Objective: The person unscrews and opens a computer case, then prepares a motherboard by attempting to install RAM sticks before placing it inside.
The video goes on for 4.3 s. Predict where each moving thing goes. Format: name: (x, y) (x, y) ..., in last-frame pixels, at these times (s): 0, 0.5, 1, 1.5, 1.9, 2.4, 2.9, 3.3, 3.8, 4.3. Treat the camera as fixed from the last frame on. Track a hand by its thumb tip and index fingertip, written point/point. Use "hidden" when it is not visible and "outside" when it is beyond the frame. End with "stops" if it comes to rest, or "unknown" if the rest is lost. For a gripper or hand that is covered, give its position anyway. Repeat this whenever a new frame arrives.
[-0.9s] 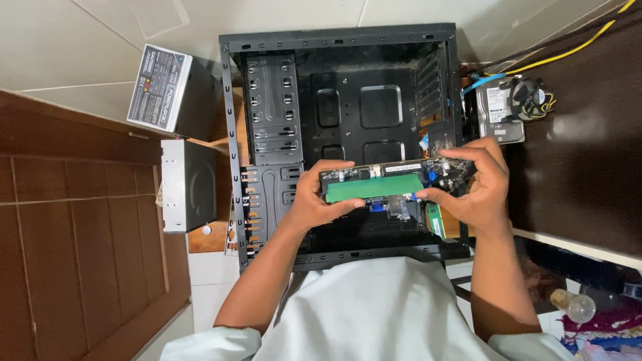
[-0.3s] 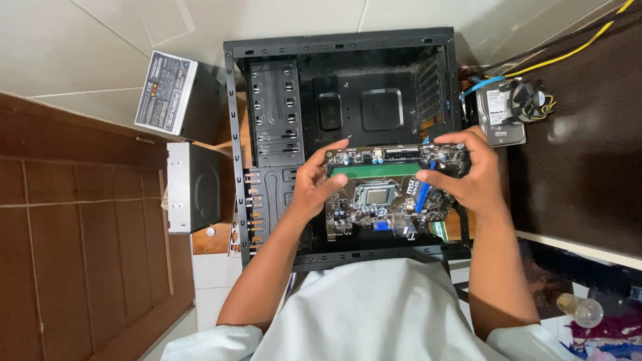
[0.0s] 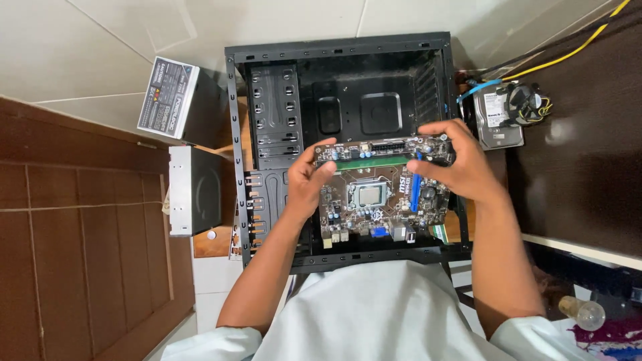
green RAM stick: (371, 162) (361, 158) (354, 146) (354, 147) (353, 146) (355, 150) (357, 152) (358, 150) (349, 147) (349, 146)
left hand: (337, 162)/(334, 138) (315, 147)/(316, 134) (313, 141)/(314, 129) (313, 144)/(320, 133) (313, 140)/(319, 134) (327, 145)/(329, 144) (331, 149)/(329, 149) (329, 147)/(328, 145) (300, 139)/(312, 141) (308, 137)/(312, 136)

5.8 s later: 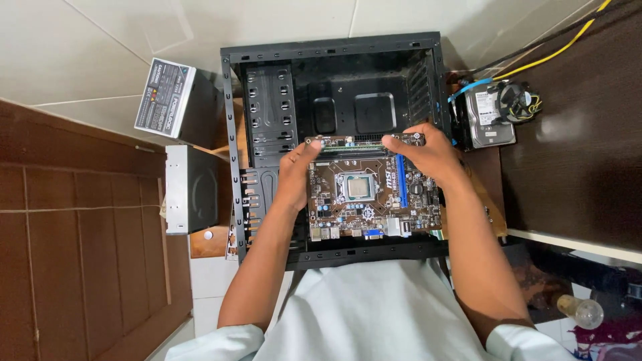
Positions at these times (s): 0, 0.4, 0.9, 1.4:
brown MSI motherboard: (373, 188) (378, 188) (378, 171) (363, 143)
green RAM stick: (352, 148) (355, 148) (344, 132) (312, 119)
left hand: (314, 144)/(318, 143) (312, 146)/(318, 144) (319, 149)/(302, 146) (312, 156)/(297, 148)
right hand: (383, 140)/(406, 136) (387, 146)/(409, 140) (432, 147)/(440, 122) (503, 175)/(506, 157)

